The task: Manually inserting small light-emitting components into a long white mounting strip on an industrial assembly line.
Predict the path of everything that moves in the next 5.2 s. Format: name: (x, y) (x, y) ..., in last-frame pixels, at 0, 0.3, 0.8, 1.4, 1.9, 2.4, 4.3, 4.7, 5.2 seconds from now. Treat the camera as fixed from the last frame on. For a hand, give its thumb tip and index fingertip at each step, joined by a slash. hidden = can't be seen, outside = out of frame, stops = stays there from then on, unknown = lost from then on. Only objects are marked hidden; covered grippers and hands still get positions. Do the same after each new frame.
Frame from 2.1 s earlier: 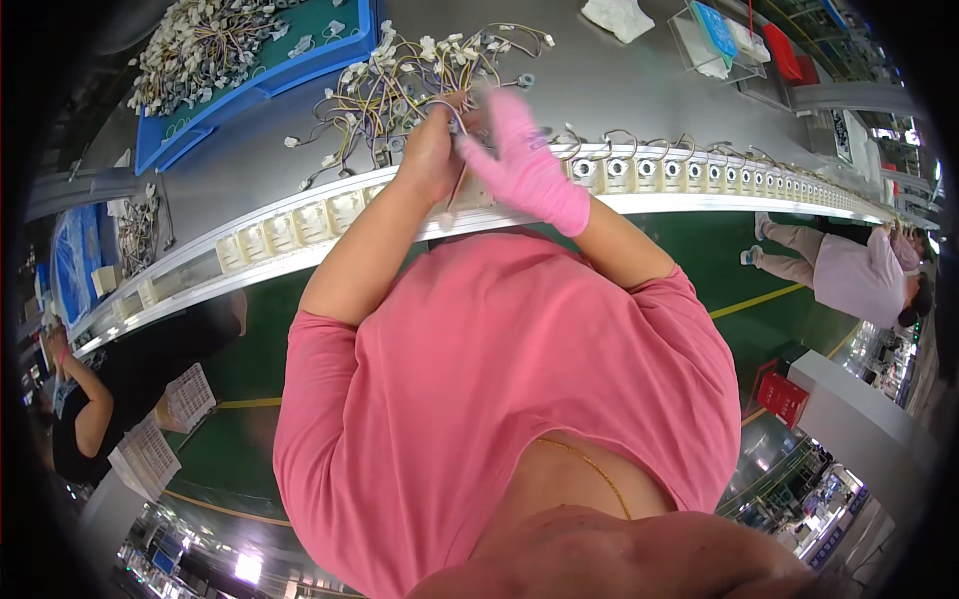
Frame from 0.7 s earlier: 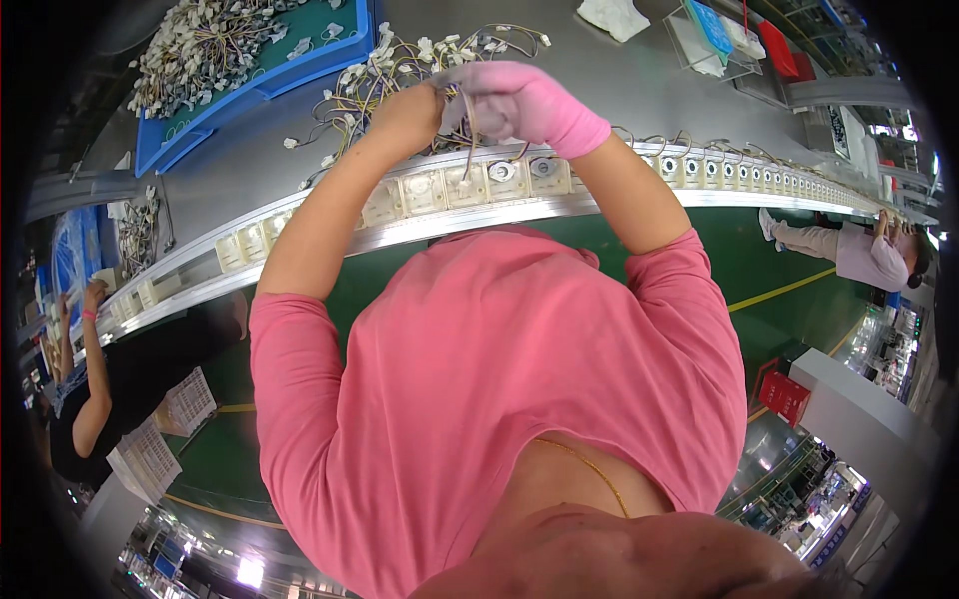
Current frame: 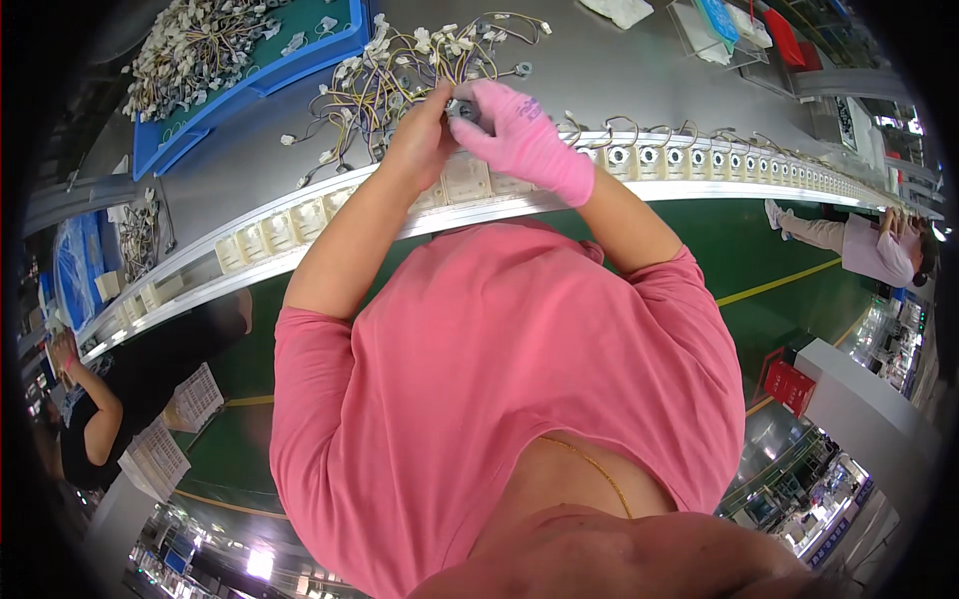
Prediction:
small grey component with wires and white plug: (463, 111) (467, 159) (456, 169) (458, 175) (458, 175) (463, 168) (457, 176) (457, 176) hidden
small grey component with wires and white plug: hidden hidden hidden hidden hidden hidden (430, 112) (402, 130) (417, 155)
left hand: (445, 84)/(469, 93) (453, 149)/(443, 150) (445, 170)/(446, 157) (450, 173)/(452, 156) (457, 168)/(453, 156) (459, 164)/(455, 156) (447, 107)/(441, 104) (390, 97)/(423, 82) (414, 148)/(405, 155)
right hand: (457, 125)/(461, 95) (468, 175)/(471, 150) (464, 190)/(460, 171) (467, 184)/(466, 171) (486, 138)/(454, 107) (484, 163)/(471, 146) (411, 12)/(399, 30) (417, 114)/(417, 88) (422, 172)/(417, 149)

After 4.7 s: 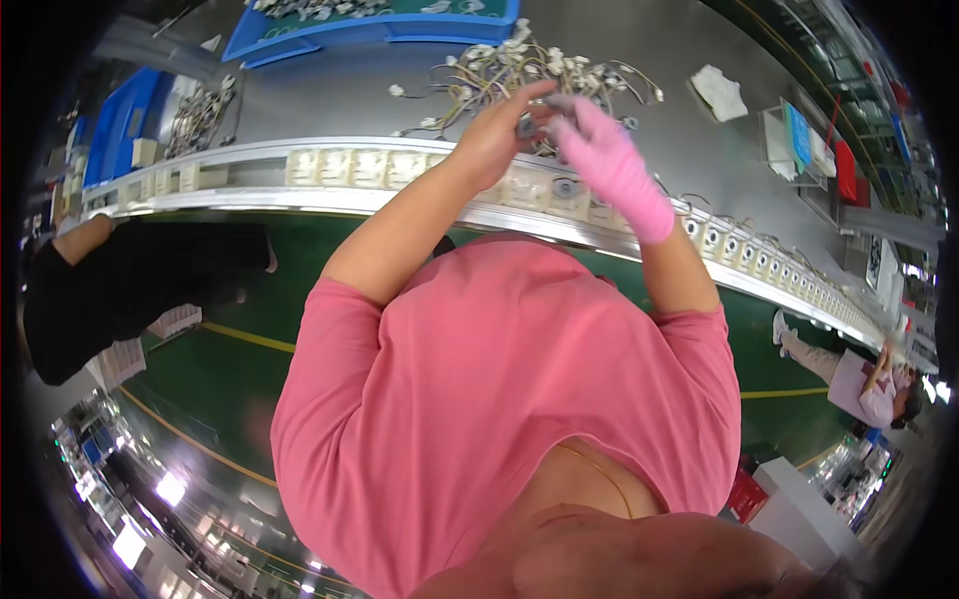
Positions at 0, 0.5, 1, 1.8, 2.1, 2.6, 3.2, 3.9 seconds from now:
small grey component with wires and white plug: (529, 126) (529, 154) (540, 173) (549, 157) (542, 155) (551, 159) (542, 165) (536, 176)
left hand: (533, 93)/(561, 95) (528, 147)/(515, 150) (535, 178)/(535, 159) (539, 177)/(535, 170) (543, 174)/(536, 165) (545, 170)/(543, 161) (532, 169)/(529, 162) (528, 180)/(530, 167)
right hand: (554, 118)/(557, 97) (528, 171)/(533, 149) (537, 188)/(533, 164) (551, 165)/(533, 139) (554, 171)/(532, 135) (568, 165)/(566, 153) (556, 175)/(554, 164) (545, 179)/(551, 169)

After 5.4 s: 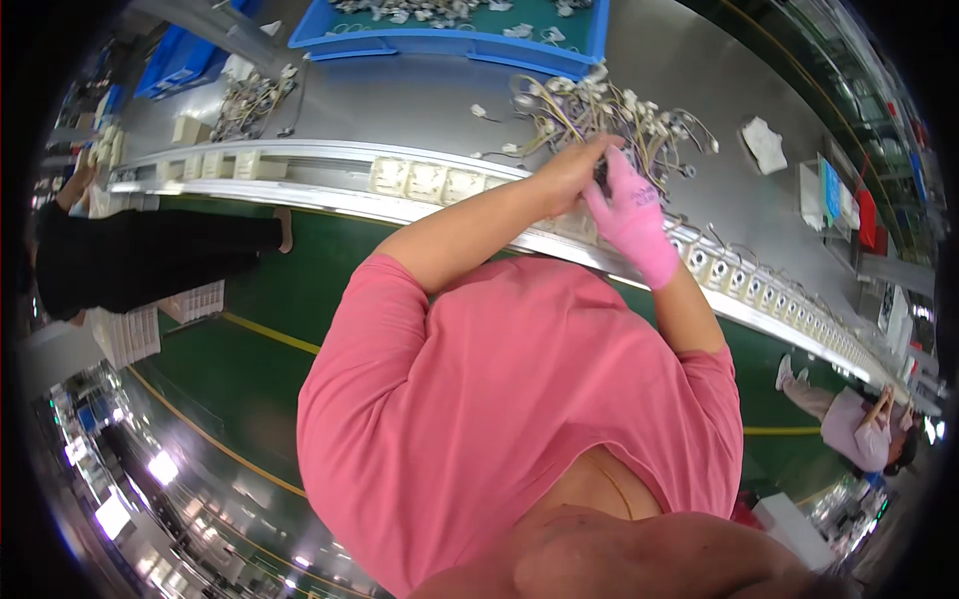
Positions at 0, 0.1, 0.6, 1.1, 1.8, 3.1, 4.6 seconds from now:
small grey component with wires and white plug: (602, 169) (598, 165) (572, 204) stops
left hand: (601, 132)/(621, 148) (600, 136)/(612, 152) (563, 206)/(562, 199) (564, 208)/(569, 195) (565, 204)/(566, 194) (573, 202)/(574, 197) (601, 143)/(601, 126)
right hand: (591, 177)/(600, 148) (592, 177)/(603, 152) (567, 225)/(576, 208) (575, 224)/(576, 205) (622, 165)/(621, 143) (593, 210)/(594, 198) (597, 128)/(599, 128)

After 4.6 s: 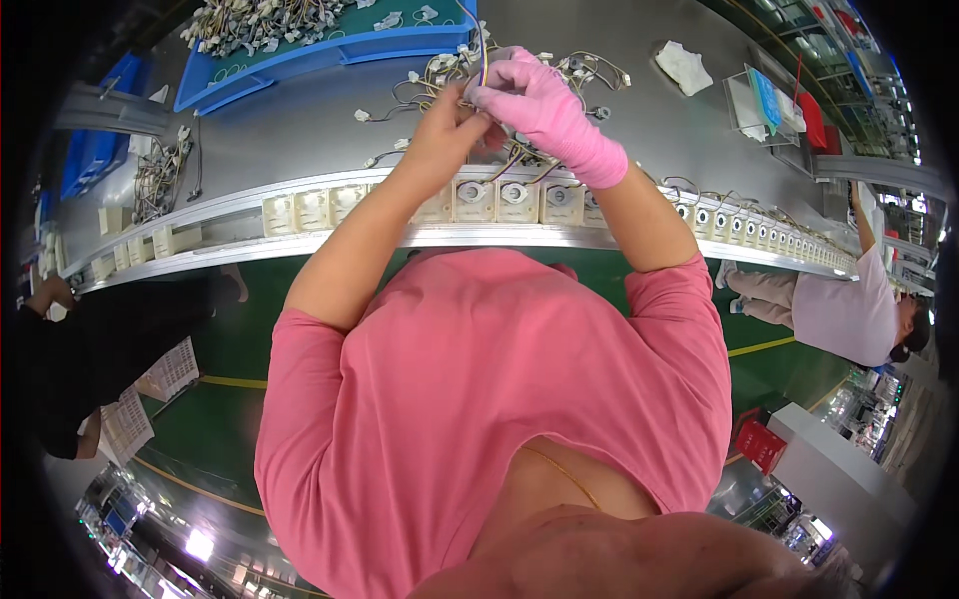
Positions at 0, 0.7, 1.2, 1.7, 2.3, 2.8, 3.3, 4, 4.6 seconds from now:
small grey component with wires and white plug: (477, 93) (407, 158) (414, 190) (425, 191) (413, 193) (409, 191) (407, 192) (406, 187) (400, 192)
left hand: (487, 113)/(485, 94) (420, 139)/(421, 149) (428, 188)/(428, 179) (425, 190)/(427, 174) (434, 187)/(433, 178) stops
right hand: (476, 98)/(481, 98) (436, 173)/(436, 143) (445, 210)/(445, 189) (436, 206)/(440, 190) (457, 191)/(439, 166) (468, 196)/(469, 178) (455, 179)/(467, 168) (461, 188)/(461, 177) (461, 147)/(470, 139)

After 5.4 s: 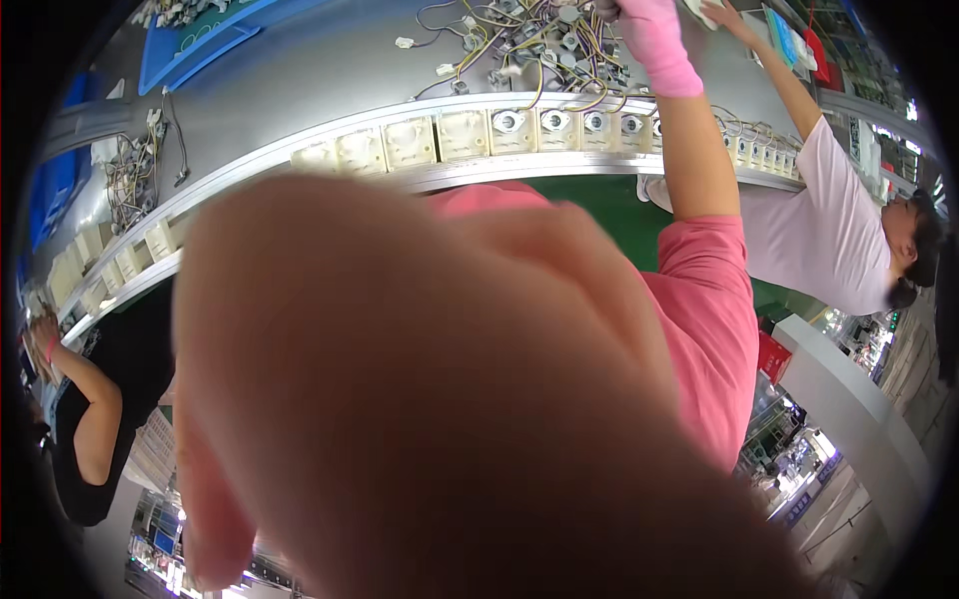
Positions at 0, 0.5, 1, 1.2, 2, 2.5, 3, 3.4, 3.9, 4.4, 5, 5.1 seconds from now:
small grey component with wires and white plug: (607, 9) (619, 3) (541, 20) (481, 47) (437, 78) (453, 114) (450, 119) (451, 122) stops
left hand: (362, 575)/(421, 576) (645, 464)/(689, 467) (494, 91)/(511, 24) (480, 75)/(477, 46) (420, 32)/(463, 31) (452, 111)/(438, 109) (443, 124)/(443, 109) (444, 124)/(443, 109) (449, 119)/(446, 108) stops
right hand: outside outside (552, 13)/(556, 24) (486, 37)/(477, 41) (437, 101)/(434, 62) (461, 128)/(469, 102) (468, 144)/(458, 125) (459, 140)/(460, 122) (480, 119)/(462, 97) (487, 130)/(474, 104) (470, 117)/(475, 100) (466, 126)/(469, 109)

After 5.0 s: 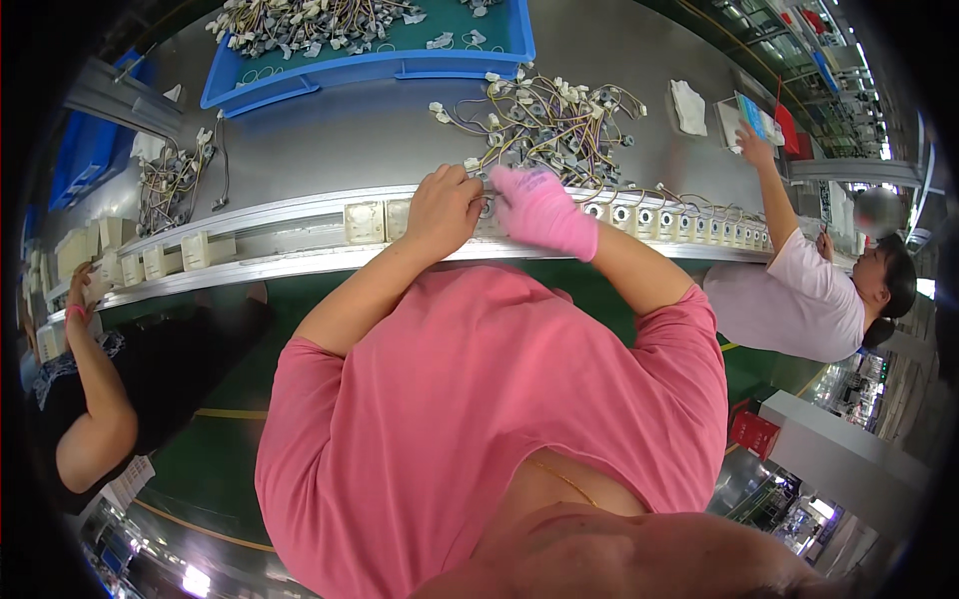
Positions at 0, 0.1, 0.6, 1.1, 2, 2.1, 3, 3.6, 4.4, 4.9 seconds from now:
small grey component with wires and white plug: hidden hidden hidden hidden (517, 93) (502, 102) (457, 163) (443, 208) stops
left hand: (479, 201)/(475, 195) (478, 202)/(476, 194) (481, 195)/(480, 191) (478, 208)/(479, 194) (512, 150)/(502, 124) (519, 147)/(511, 127) (445, 134)/(439, 162) (437, 207)/(432, 201) stops
right hand: (493, 205)/(497, 190) (488, 212)/(492, 198) (503, 206)/(505, 197) (504, 202)/(510, 192) (525, 84)/(518, 86) (509, 89)/(501, 92) (453, 179)/(456, 146) (449, 227)/(464, 205) (450, 224)/(449, 207) (465, 209)/(465, 191)

